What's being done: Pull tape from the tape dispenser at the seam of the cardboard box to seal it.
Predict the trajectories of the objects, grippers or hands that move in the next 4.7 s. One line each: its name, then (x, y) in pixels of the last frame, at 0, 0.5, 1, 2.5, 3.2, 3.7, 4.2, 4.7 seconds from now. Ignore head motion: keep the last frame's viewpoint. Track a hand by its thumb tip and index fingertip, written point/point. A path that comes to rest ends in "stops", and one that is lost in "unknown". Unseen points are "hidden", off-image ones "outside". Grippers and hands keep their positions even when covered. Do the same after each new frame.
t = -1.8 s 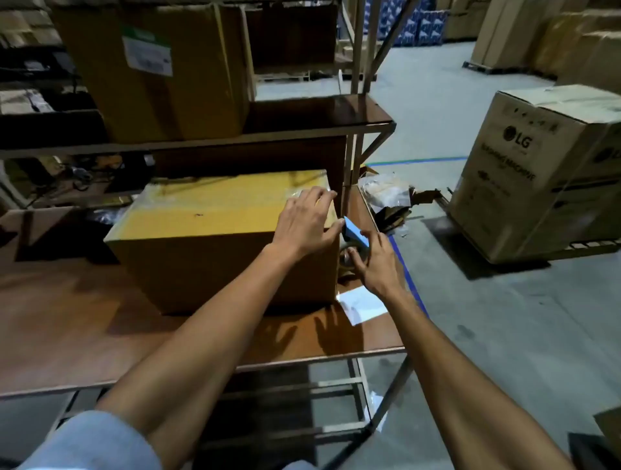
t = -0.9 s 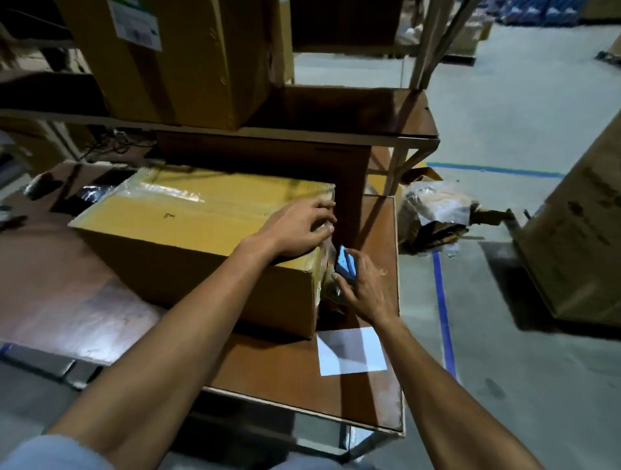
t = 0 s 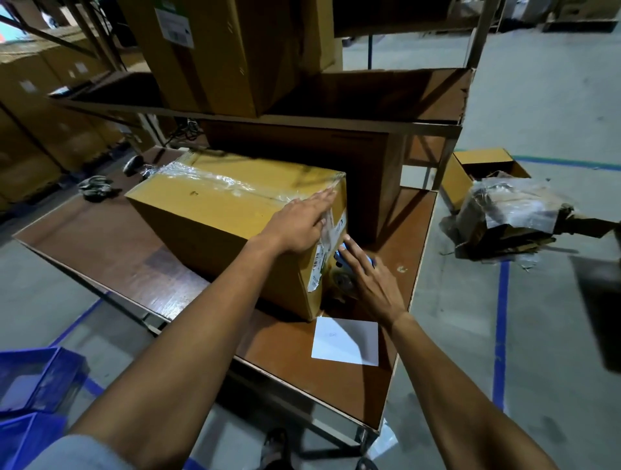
left hand: (321, 219)/(334, 188) (329, 234)/(330, 187) (326, 233)/(334, 215) (325, 238)/(334, 209) (324, 239)/(333, 219) (322, 239)/(333, 217) (321, 237)/(333, 217) (323, 235)/(335, 213)
right hand: (349, 281)/(346, 241) (346, 290)/(338, 247) (347, 285)/(333, 245) (341, 279)/(335, 244) (335, 280)/(335, 244) (342, 280)/(334, 242) (368, 288)/(339, 265) (352, 283)/(343, 246)

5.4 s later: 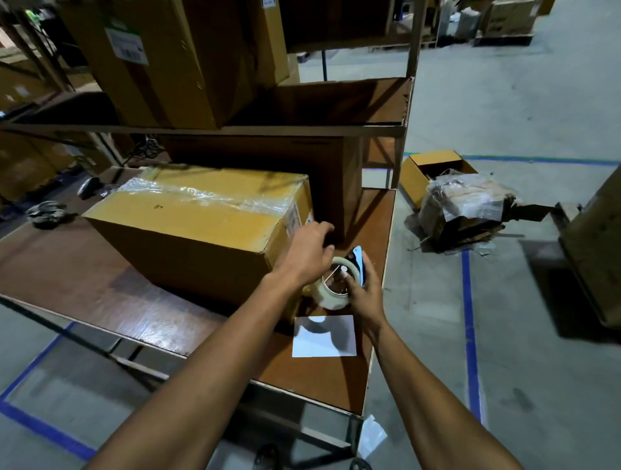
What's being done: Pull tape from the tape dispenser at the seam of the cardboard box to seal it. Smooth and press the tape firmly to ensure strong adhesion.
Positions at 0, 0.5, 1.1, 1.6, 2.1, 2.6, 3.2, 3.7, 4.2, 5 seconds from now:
blue tape dispenser with clear tape roll: (339, 281) (339, 291) stops
left hand: (333, 245)/(331, 227) (349, 290)/(324, 264) (352, 288)/(332, 270) (305, 192)/(304, 181) (281, 214)/(284, 199) (281, 213)/(283, 199) (278, 216)/(282, 198) (279, 217)/(284, 199) (276, 213)/(285, 196) (276, 211)/(277, 193)
right hand: (339, 270)/(355, 251) (343, 289)/(350, 276) (368, 289)/(362, 279) (313, 225)/(316, 209) (284, 238)/(297, 221) (281, 212)/(291, 198) (286, 224)/(296, 209) (301, 230)/(300, 228) (287, 223)/(299, 207) (284, 222)/(299, 210)

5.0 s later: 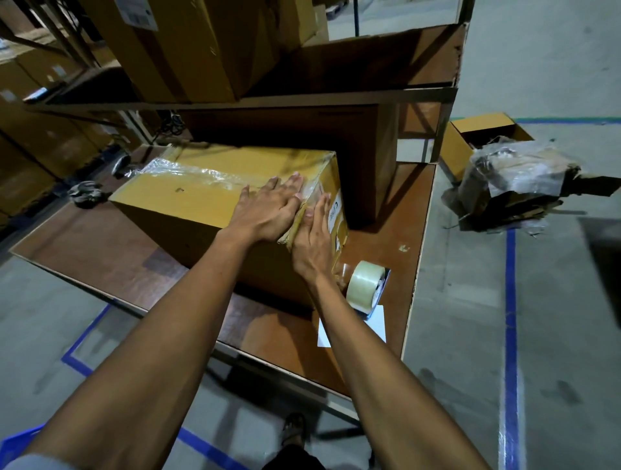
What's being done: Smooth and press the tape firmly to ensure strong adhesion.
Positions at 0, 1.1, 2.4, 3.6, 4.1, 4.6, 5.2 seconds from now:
left hand: (299, 195)/(300, 173) (306, 194)/(311, 175) (290, 194)/(286, 182) (291, 203)/(292, 194) (295, 213)/(301, 191) (291, 205)/(281, 196) (302, 200)/(295, 180)
right hand: (308, 207)/(325, 193) (303, 202)/(320, 183) (322, 213)/(326, 206) (298, 224)/(316, 204) unknown

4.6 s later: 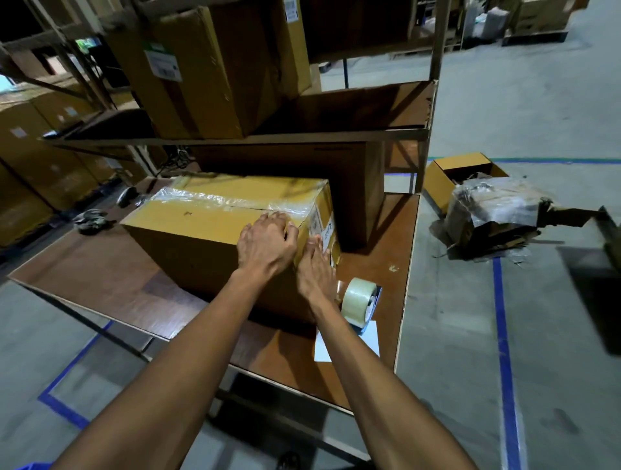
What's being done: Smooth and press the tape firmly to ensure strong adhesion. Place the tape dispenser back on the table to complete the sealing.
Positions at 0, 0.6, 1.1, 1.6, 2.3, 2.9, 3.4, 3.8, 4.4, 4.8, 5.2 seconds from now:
left hand: (291, 224)/(282, 217) (300, 220)/(294, 204) (304, 214)/(310, 197) (302, 212)/(309, 193) (300, 211)/(304, 206) (296, 217)/(296, 209) (292, 210)/(275, 212) (358, 253)/(353, 228) (344, 276)/(346, 292) (346, 293)/(358, 298) (352, 306)/(360, 299)
right hand: (310, 238)/(318, 234) (318, 238)/(320, 234) (311, 218)/(318, 205) (312, 223)/(320, 210) (308, 226)/(316, 208) (305, 260)/(314, 250) (321, 237)/(323, 232) (363, 255)/(362, 251) (360, 290)/(373, 291) (348, 291)/(380, 291) (365, 290)/(380, 290)

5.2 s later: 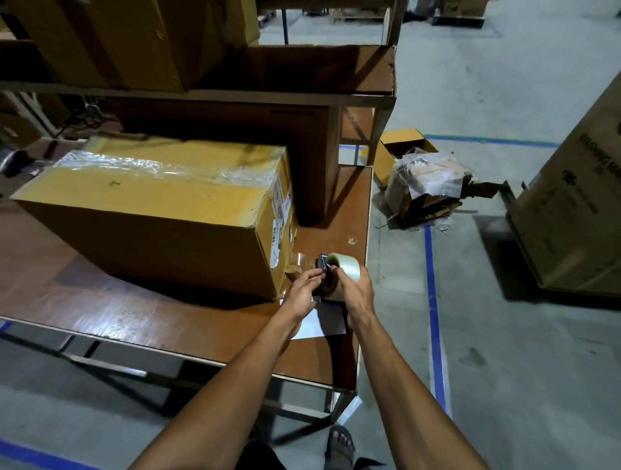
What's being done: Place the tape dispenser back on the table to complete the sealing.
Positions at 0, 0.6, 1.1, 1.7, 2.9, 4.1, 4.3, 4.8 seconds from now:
blue tape dispenser with clear tape roll: (337, 275) (341, 271) (348, 269) (351, 274) (342, 270) (336, 259) (327, 260) (329, 247)
left hand: (319, 281)/(325, 274) (321, 259)/(311, 254) (322, 235)/(319, 244) (324, 250)/(321, 252) (325, 237)/(325, 241) (304, 256)/(307, 253) (298, 271)/(303, 273) (298, 290)/(303, 292)
right hand: (332, 265)/(345, 263) (353, 268)/(346, 260) (362, 266)/(356, 250) (364, 273)/(357, 254) (322, 260)/(343, 252) (331, 268)/(331, 243) (336, 261)/(325, 247) (321, 273)/(300, 254)

